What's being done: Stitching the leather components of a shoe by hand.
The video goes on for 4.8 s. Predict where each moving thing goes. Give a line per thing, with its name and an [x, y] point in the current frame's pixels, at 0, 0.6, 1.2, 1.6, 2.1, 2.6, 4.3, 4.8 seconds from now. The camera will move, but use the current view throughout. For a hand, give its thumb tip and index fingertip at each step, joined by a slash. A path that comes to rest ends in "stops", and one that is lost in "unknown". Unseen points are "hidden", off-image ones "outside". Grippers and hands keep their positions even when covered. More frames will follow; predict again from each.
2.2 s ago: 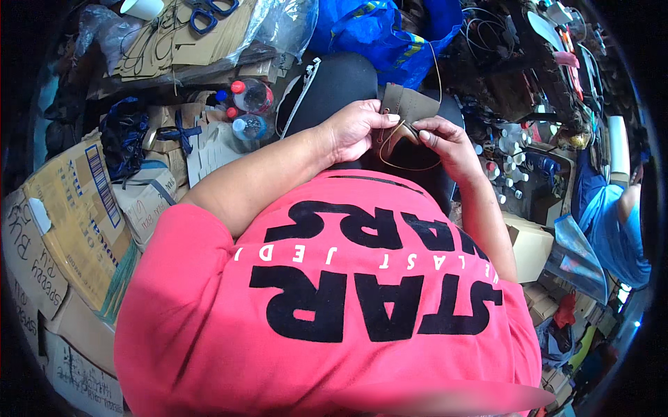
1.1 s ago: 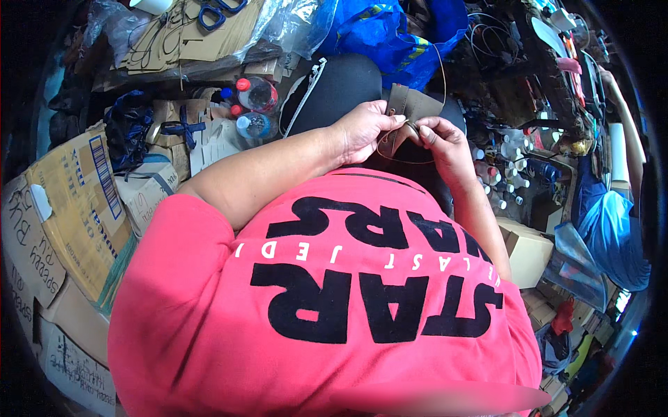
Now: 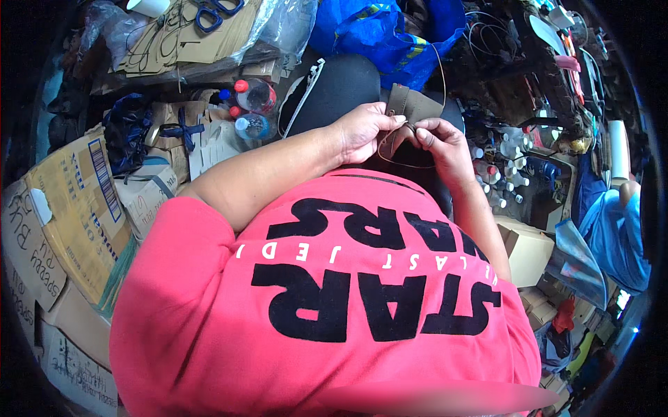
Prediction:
brown leather shoe: [411, 121] [412, 122] [414, 123] [415, 123] [414, 121] [399, 114] [407, 117] [407, 117]
tan stitching thread: [383, 143] [384, 144] [401, 148] [399, 151] [388, 144] [367, 137] [336, 107] [343, 108]
left hand: [401, 116]/[405, 120] [400, 117]/[409, 119] [408, 123]/[415, 118] [409, 127]/[417, 121] [398, 114]/[398, 110] [367, 114]/[370, 111] unknown
right hand: [420, 133]/[415, 126] [424, 139]/[417, 130] [433, 136]/[432, 134] [424, 129]/[424, 128] [425, 99]/[422, 110] [407, 104]/[401, 112] [431, 65]/[431, 77] [463, 57]/[450, 58]

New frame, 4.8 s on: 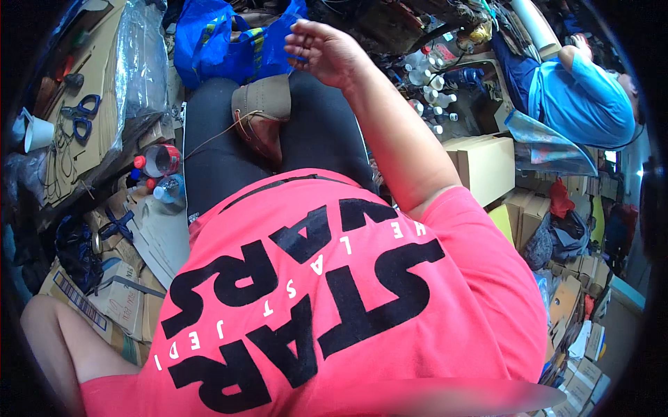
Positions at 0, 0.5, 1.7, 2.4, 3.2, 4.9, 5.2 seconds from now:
brown leather shoe: [261, 113] [261, 113] [265, 127] [267, 122] [268, 120] [268, 116] [262, 129]
tan stitching thread: [217, 137] [221, 129] [270, 137] [266, 133] [266, 129] [221, 163] [253, 155]
right hand: [301, 21]/[291, 30] [440, 24]/[420, 15] [327, 112]/[320, 105] [309, 120]/[301, 118] [299, 118]/[289, 115] [274, 37]/[265, 31] [573, 41]/[542, 52]

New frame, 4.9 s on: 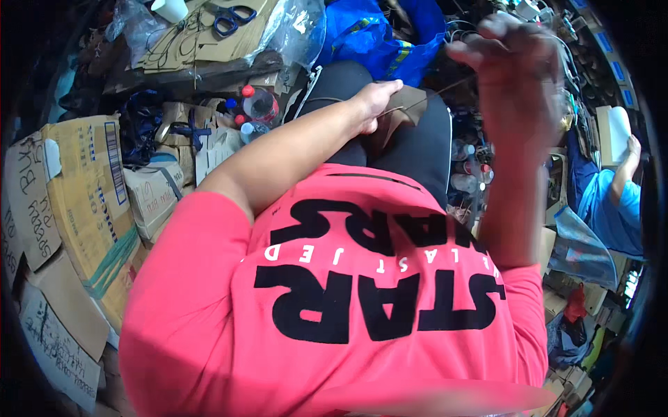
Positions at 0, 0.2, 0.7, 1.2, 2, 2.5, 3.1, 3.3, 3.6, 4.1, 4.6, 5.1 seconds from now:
tan stitching thread: [407, 105] [406, 123] [396, 115] [396, 108] [383, 117] [379, 117] [387, 118] [382, 119] stops
left hand: [403, 83]/[414, 97] [377, 132]/[371, 130] [337, 96]/[314, 105] [138, 17]/outside [386, 100]/[398, 84] [383, 105]/[402, 85] [391, 114]/[405, 92] [375, 83]/[394, 83] [381, 102]/[392, 99] [386, 110]/[393, 108] [374, 108]/[388, 109] [382, 114]/[389, 110]
right hand: [497, 59]/[495, 52] [620, 129]/[605, 131] [470, 156]/[481, 163] [479, 156]/[473, 148] [428, 136]/[425, 127] [421, 136]/[415, 127] [417, 132]/[418, 128] [419, 134]/[416, 124] [423, 135]/[412, 124] stops

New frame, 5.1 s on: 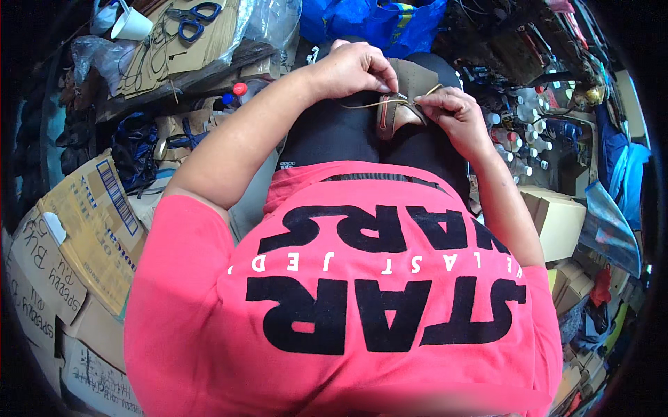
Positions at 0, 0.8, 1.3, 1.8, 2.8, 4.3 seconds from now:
tan stitching thread: [381, 102] [383, 104] [424, 96] [394, 108] [377, 106] [377, 106]
metal sewing needle: [401, 96] [404, 97] hidden hidden [418, 107] [408, 104]
left hand: [384, 93]/[391, 88] [390, 89]/[386, 83] [381, 112]/[386, 107] [266, 49]/[271, 58] [387, 89]/[391, 65] [379, 79]/[400, 64]
right hand: [431, 115]/[418, 102] [421, 103]/[425, 98] [423, 120]/[420, 118] [497, 95]/[489, 93] [435, 119]/[433, 109] [420, 119]/[416, 109]

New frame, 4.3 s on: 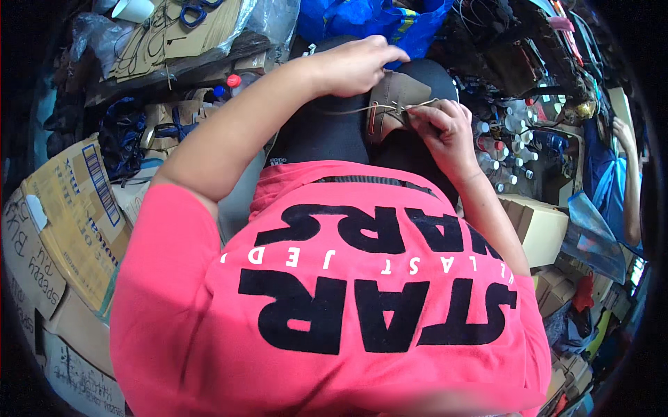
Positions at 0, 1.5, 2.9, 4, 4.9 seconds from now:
tan stitching thread: [374, 106] [369, 110] [368, 107] [367, 106] [363, 115]
left hand: [378, 80]/[401, 68] [377, 90]/[384, 89] [368, 94]/[374, 91] [363, 91]/[375, 89] [379, 104]/[383, 95]

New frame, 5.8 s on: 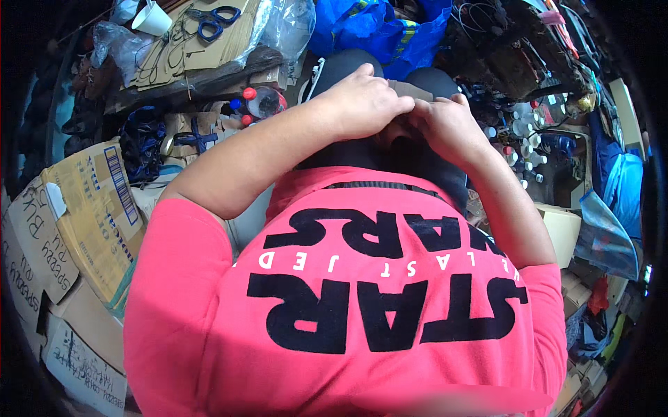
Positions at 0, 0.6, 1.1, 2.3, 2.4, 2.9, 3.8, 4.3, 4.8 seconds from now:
tan stitching thread: [380, 121] [387, 120] [399, 111] [403, 103] [403, 102] [410, 118] [411, 122] [419, 139] [373, 112]
metal sewing needle: hidden [393, 109] hidden [426, 86] [425, 81] [428, 127] [425, 124] [414, 120] [405, 121]
left hand: [388, 110]/[391, 108] [383, 106]/[384, 100] [268, 77]/[270, 80] [399, 109]/[403, 79] [394, 105]/[403, 74] [397, 113]/[407, 86] [397, 113]/[407, 87] [398, 114]/[406, 87] [279, 69]/[305, 52]
right hand: [420, 119]/[421, 118] [431, 102]/[433, 100] [544, 76]/[536, 76] [419, 114]/[433, 86] [422, 108]/[435, 84] [442, 139]/[440, 132] [439, 133]/[435, 125] [427, 128]/[425, 122] [429, 137]/[419, 128]

